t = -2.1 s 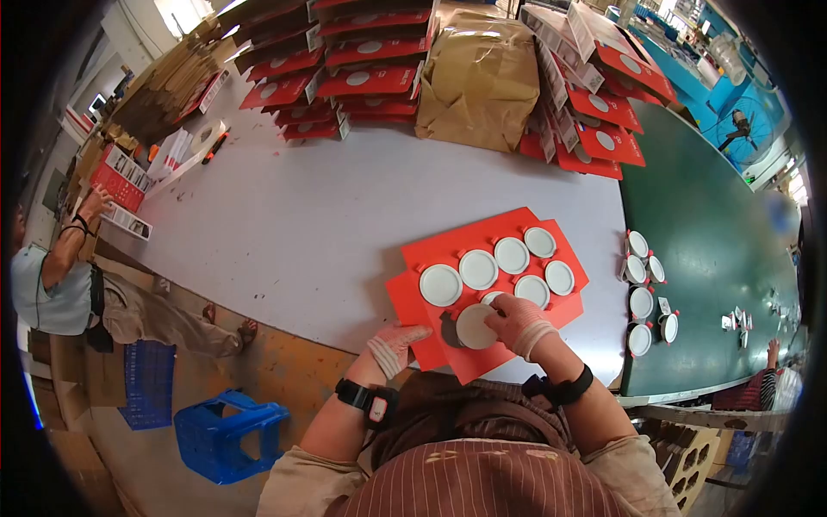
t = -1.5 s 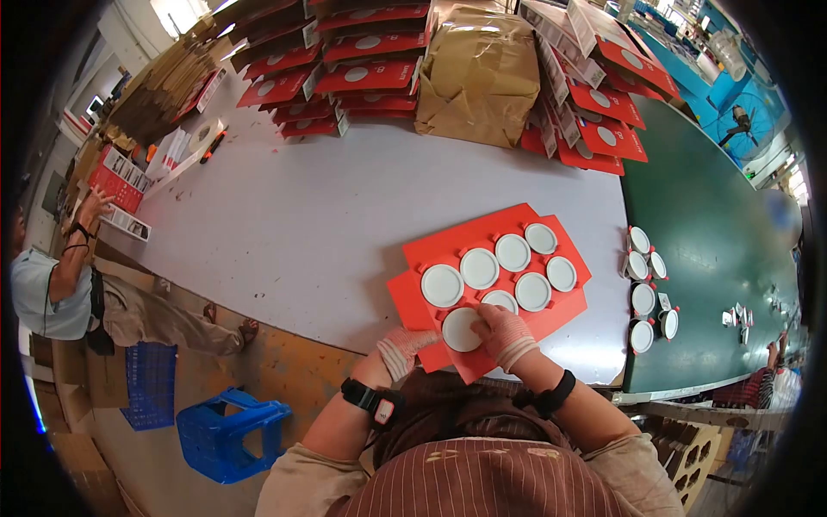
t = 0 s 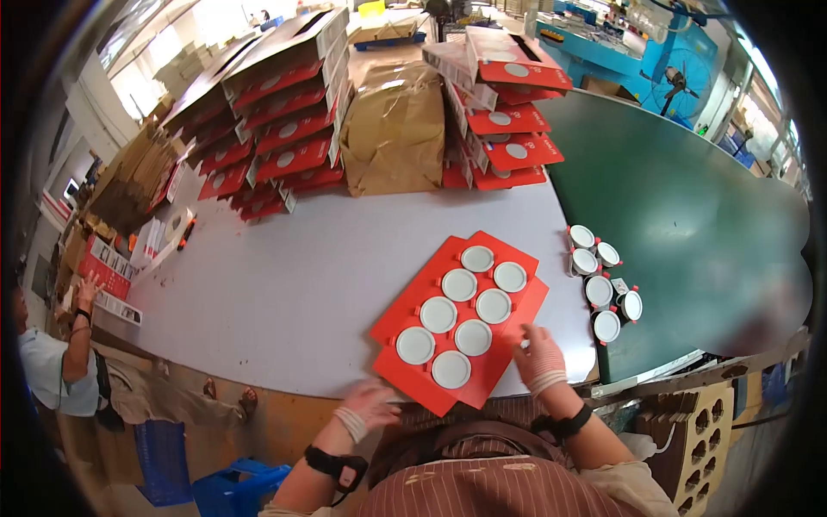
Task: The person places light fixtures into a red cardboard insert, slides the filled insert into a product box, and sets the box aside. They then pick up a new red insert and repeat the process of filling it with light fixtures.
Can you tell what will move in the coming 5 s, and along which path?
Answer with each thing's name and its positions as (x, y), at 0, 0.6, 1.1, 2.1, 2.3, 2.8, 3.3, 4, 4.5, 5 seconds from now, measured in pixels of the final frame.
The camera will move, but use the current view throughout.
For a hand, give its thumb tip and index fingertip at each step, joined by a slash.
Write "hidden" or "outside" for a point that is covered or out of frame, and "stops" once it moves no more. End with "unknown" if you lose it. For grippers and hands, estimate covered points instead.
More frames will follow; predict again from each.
red cardboard insert with round lights: (457, 323) (465, 313) (453, 329) (454, 334) (459, 341) (459, 365) (425, 369) (444, 406) (454, 404) (451, 394)
round white light fixture: (451, 370) (463, 371) (477, 391) (479, 394) (483, 393) hidden hidden hidden (492, 452) (492, 447)
red Xanlite product box: (507, 54) (507, 54) (507, 54) (507, 54) (507, 54) (507, 54) (507, 53) (402, 243) (410, 238) (412, 236)
left hand: (383, 389)/(388, 386) (446, 289)/(417, 300) (422, 295)/(415, 297) (422, 267)/(395, 248) (425, 269)/(410, 257) (424, 314)/(418, 303) (386, 334)/(382, 325) (401, 350)/(382, 327) (415, 349)/(402, 330) (411, 339)/(391, 319)
right hand: (514, 347)/(522, 331) (503, 291)/(524, 289) (470, 297)/(474, 284) (466, 279)/(483, 247) (472, 285)/(488, 259) (472, 306)/(478, 286) (538, 81)/(533, 71) (454, 247)/(441, 239) (432, 280)/(429, 270) (487, 296)/(496, 283)

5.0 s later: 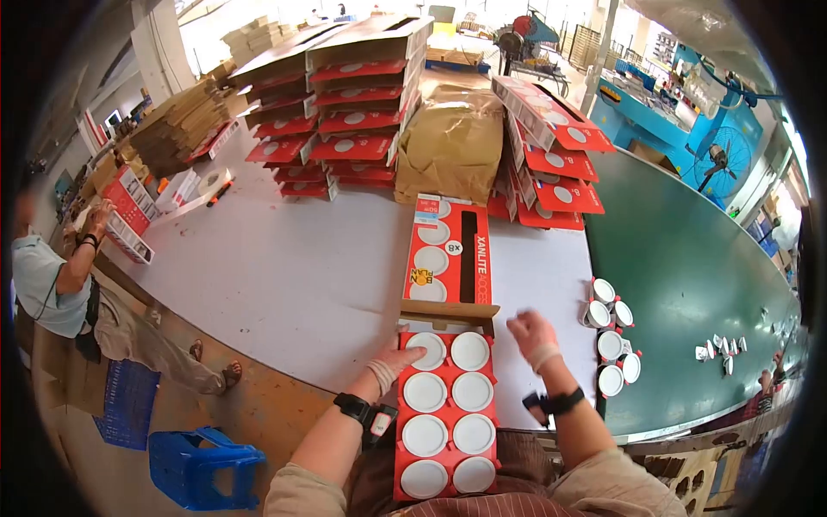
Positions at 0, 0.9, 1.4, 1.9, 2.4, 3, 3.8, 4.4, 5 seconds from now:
red cardboard insert with round lights: (448, 414) (443, 398) (442, 395) (436, 390) (431, 387) (431, 380) (432, 373) (436, 366) (429, 353)
round white light fixture: (474, 476) (470, 456) (464, 454) (454, 452) (446, 451) (447, 444) (447, 435) (457, 429) (440, 415)
left hand: (424, 351)/(407, 327) (420, 330)/(400, 319) (415, 326)/(399, 335) (417, 326)/(399, 335) (414, 325)/(397, 328) (404, 321)/(395, 329) (404, 306)/(392, 319) (408, 333)/(401, 343) (398, 341)/(387, 349)
right hand: (507, 326)/(517, 316) (476, 335)/(474, 348) (478, 336)/(475, 346) (472, 334)/(467, 351) (473, 339)/(470, 349) (469, 335)/(469, 344) (465, 343)/(472, 348) (474, 340)/(473, 348) (461, 353)/(461, 361)

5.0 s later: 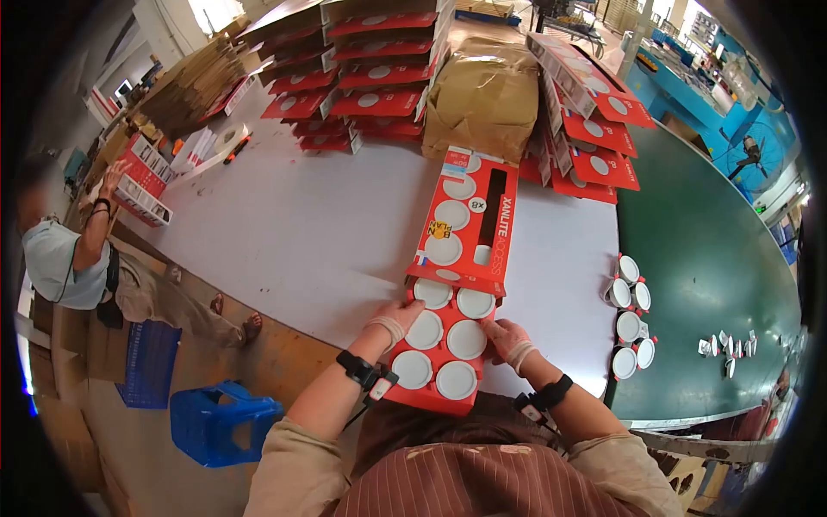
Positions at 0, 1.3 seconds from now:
left hand: (419, 303)/(408, 309) (392, 360)/(377, 336)
right hand: (482, 319)/(481, 327) (485, 368)/(486, 337)

